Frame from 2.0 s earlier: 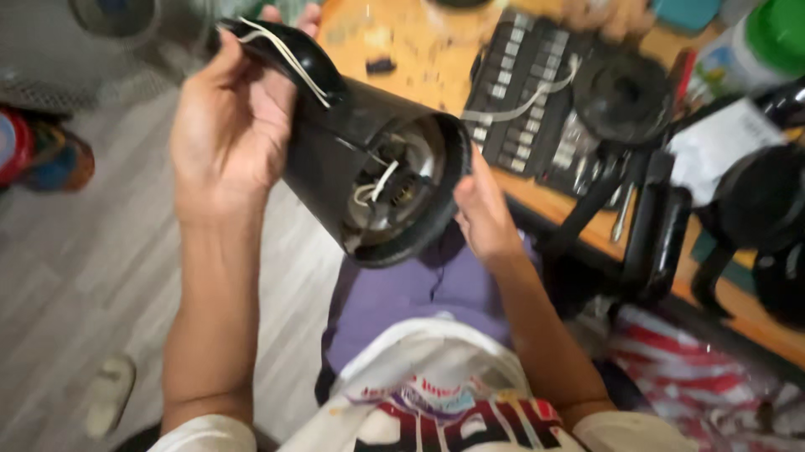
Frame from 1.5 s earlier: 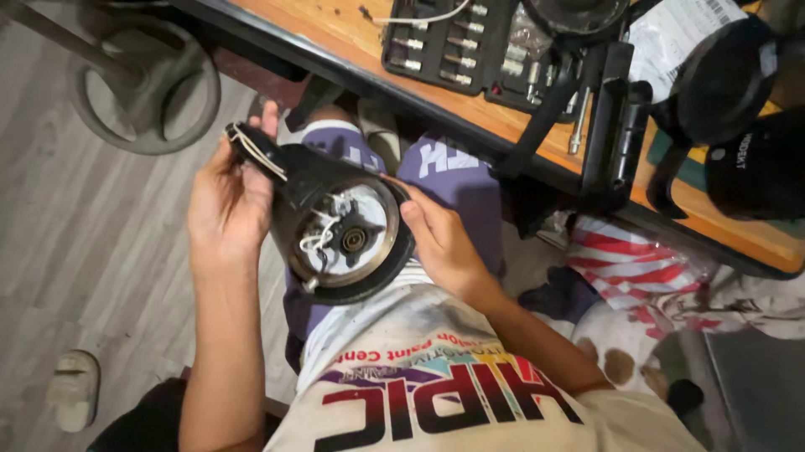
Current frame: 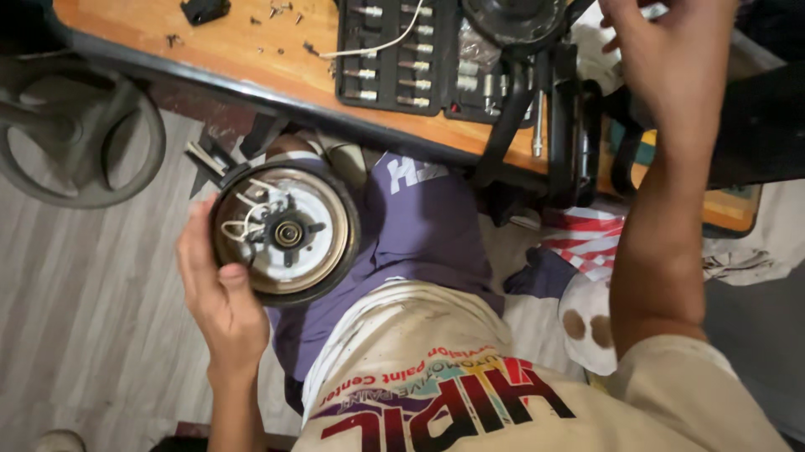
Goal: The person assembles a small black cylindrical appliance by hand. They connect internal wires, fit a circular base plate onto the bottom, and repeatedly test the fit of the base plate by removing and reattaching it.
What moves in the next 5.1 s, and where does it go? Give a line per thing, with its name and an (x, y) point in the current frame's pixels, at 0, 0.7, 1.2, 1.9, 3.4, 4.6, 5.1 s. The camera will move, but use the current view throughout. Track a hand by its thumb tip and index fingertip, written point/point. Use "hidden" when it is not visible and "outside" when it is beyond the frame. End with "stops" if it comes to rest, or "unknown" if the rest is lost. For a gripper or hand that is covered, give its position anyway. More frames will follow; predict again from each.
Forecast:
black electric kettle body: (284, 231) (280, 233) (227, 244) (234, 229) stops
round black base plate: hidden outside (319, 207) (237, 241) (228, 253) (239, 248) (232, 246)
left hand: (234, 259)/(197, 202) (210, 273)/(206, 205) (165, 289)/(177, 207) (157, 294)/(171, 215) (175, 242)/(165, 215) (183, 219)/(174, 196) (177, 230)/(168, 201)
right hand: outside outside (347, 174)/(331, 134) (291, 182)/(258, 140) (243, 160)/(250, 157) (265, 161)/(273, 156) (244, 168)/(236, 148)

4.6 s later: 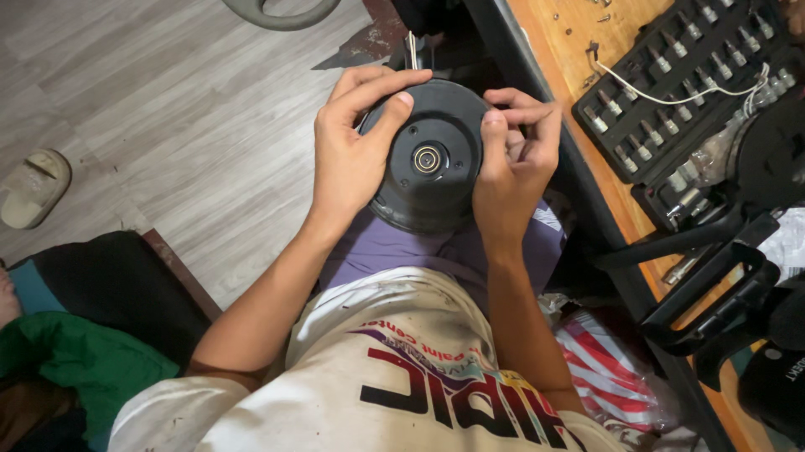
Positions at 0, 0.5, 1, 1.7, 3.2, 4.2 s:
black electric kettle body: (423, 142) (421, 140) (417, 141) (437, 133) (422, 138) (430, 144)
round black base plate: (425, 157) (426, 152) (420, 155) (440, 148) (426, 158) (436, 161)
left hand: (406, 97)/(419, 75) (397, 100)/(415, 75) (398, 97)/(412, 74) (398, 129)/(403, 103) (372, 233)/(379, 123) (394, 211)/(381, 118)
right hand: (494, 114)/(503, 116) (475, 103)/(488, 86) (460, 128)/(465, 96) (481, 135)/(503, 117) (424, 215)/(476, 125) (462, 162)/(493, 124)

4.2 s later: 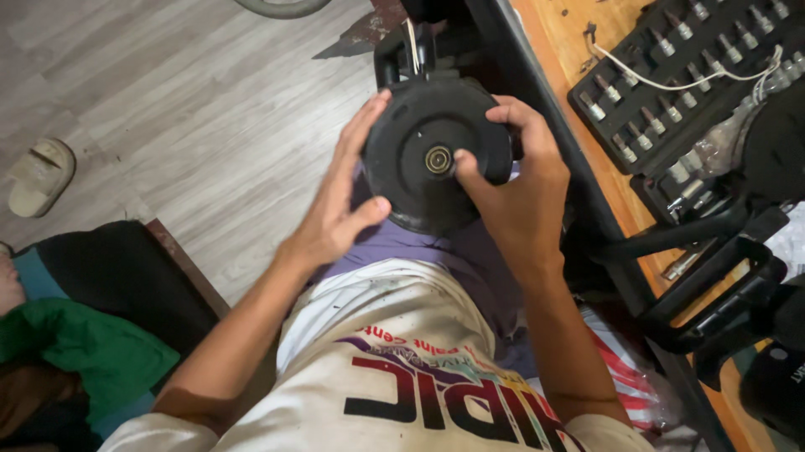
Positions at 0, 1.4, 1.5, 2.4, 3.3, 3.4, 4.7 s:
black electric kettle body: (430, 138) (431, 125) (429, 119) (409, 126) (409, 119) (412, 122) (419, 127)
round black base plate: (436, 156) (432, 140) (429, 131) (407, 135) (409, 131) (412, 134) (416, 140)
left hand: (391, 208)/(378, 110) (386, 215)/(386, 197) (373, 198)/(378, 192) (334, 176)/(361, 166) (366, 211)/(351, 185) (370, 216)/(356, 187) (374, 223)/(360, 200)
right hand: (464, 156)/(497, 116) (509, 125)/(500, 107) (500, 133)/(494, 106) (434, 219)/(472, 110) (398, 212)/(502, 107) (396, 210)/(504, 115) (414, 213)/(461, 153)

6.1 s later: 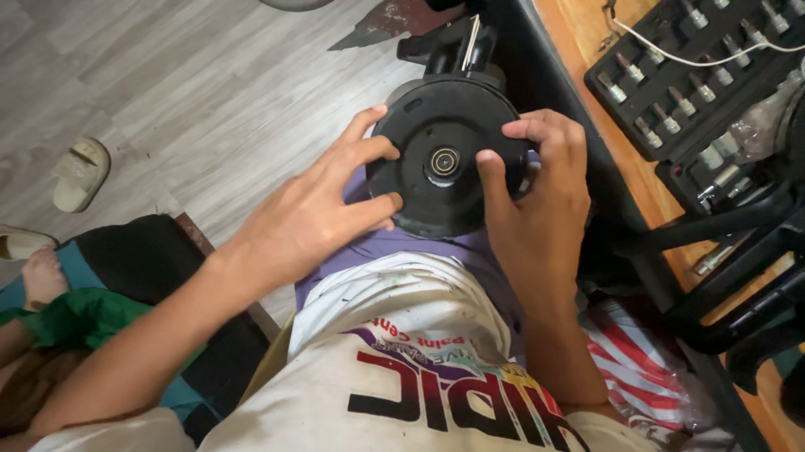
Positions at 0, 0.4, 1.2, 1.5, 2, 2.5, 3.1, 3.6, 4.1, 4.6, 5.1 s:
round black base plate: (445, 158) (439, 151) (437, 142) (438, 144) (434, 156) (437, 157) (441, 149) (434, 146) (439, 145) (438, 146) (449, 146)
left hand: (385, 228)/(390, 211) (384, 223)/(381, 201) (405, 228)/(395, 208) (393, 221)/(381, 198) (373, 217)/(377, 196) (379, 218)/(381, 198) (399, 228)/(396, 214) (395, 226)/(381, 208) (396, 218)/(401, 209) (399, 224)/(393, 201) (396, 214)/(389, 190)
right hand: (485, 155)/(512, 130) (482, 159)/(509, 127) (504, 137)/(490, 94) (506, 144)/(503, 115) (502, 151)/(504, 140) (499, 162)/(505, 143) (501, 142)/(500, 113) (497, 148)/(497, 113) (504, 142)/(487, 96) (490, 150)/(502, 109) (496, 138)/(522, 138)

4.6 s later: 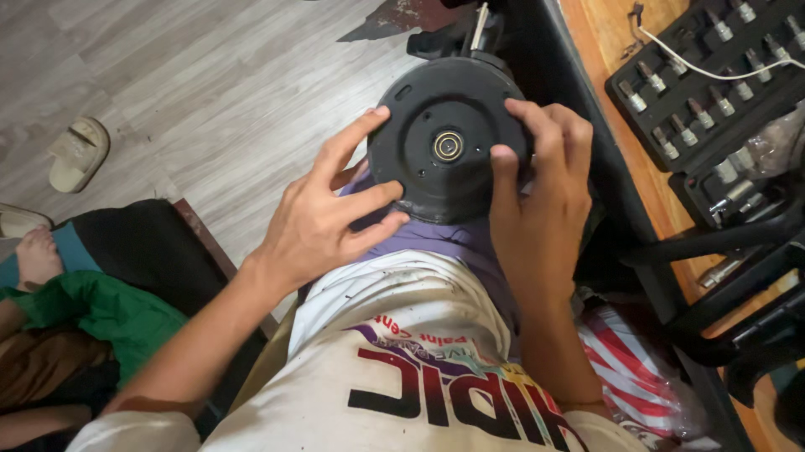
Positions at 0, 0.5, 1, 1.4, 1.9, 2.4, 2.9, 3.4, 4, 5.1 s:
black electric kettle body: (453, 126) (463, 127) (466, 130) (465, 133) (465, 128) (469, 114) (466, 121) (461, 126) (462, 127) (475, 117)
round black base plate: (448, 143) (458, 144) (461, 150) (456, 155) (455, 150) (453, 203) (453, 216) (453, 239) (452, 245) (461, 215)
left hand: (403, 220)/(399, 197) (401, 210)/(396, 186) (410, 220)/(395, 188) (409, 226)/(400, 190) (407, 229)/(401, 190) (391, 257)/(390, 219) (379, 225)/(383, 225) (379, 253)/(384, 237) (372, 264)/(383, 246) (382, 242)/(392, 213)
right hand: (501, 150)/(515, 109) (507, 139)/(534, 139) (510, 149)/(535, 146) (502, 158)/(526, 142) (508, 155)/(529, 137) (523, 173)/(533, 183) (525, 203)/(540, 214) (527, 219)/(537, 225) (522, 222)/(533, 228) (525, 193)/(526, 196)

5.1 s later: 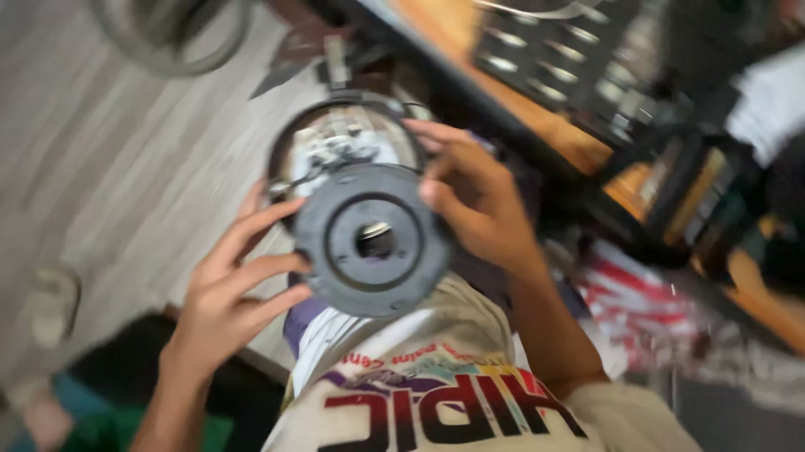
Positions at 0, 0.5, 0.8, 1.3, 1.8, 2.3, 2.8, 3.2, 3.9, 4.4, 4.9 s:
black electric kettle body: (342, 144) (364, 124) (379, 122) (367, 123) (390, 114) (383, 118) (386, 132) (376, 135) (373, 141) (373, 142) (376, 155)
round black base plate: (374, 239) (375, 214) (376, 205) (369, 193) (397, 174) (401, 168) (393, 162) (386, 162) (379, 157) (380, 156) (381, 176)
left hand: (311, 294)/(304, 267) (316, 260)/(311, 232) (314, 251)/(310, 222) (311, 237)/(312, 207) (333, 214)/(339, 186) (332, 211)/(342, 186) (333, 211)/(333, 178) (346, 224)/(320, 181) (353, 231)/(300, 160) (357, 232)/(302, 163) (354, 252)/(301, 189)
right hand: (425, 191)/(430, 193) (433, 167)/(428, 163) (439, 165)/(430, 158) (433, 164)/(425, 149) (458, 147)/(457, 136) (466, 134)/(460, 120) (452, 129)/(445, 97) (441, 224)/(445, 100) (429, 231)/(432, 95) (430, 230)/(433, 94) (429, 248)/(441, 124)

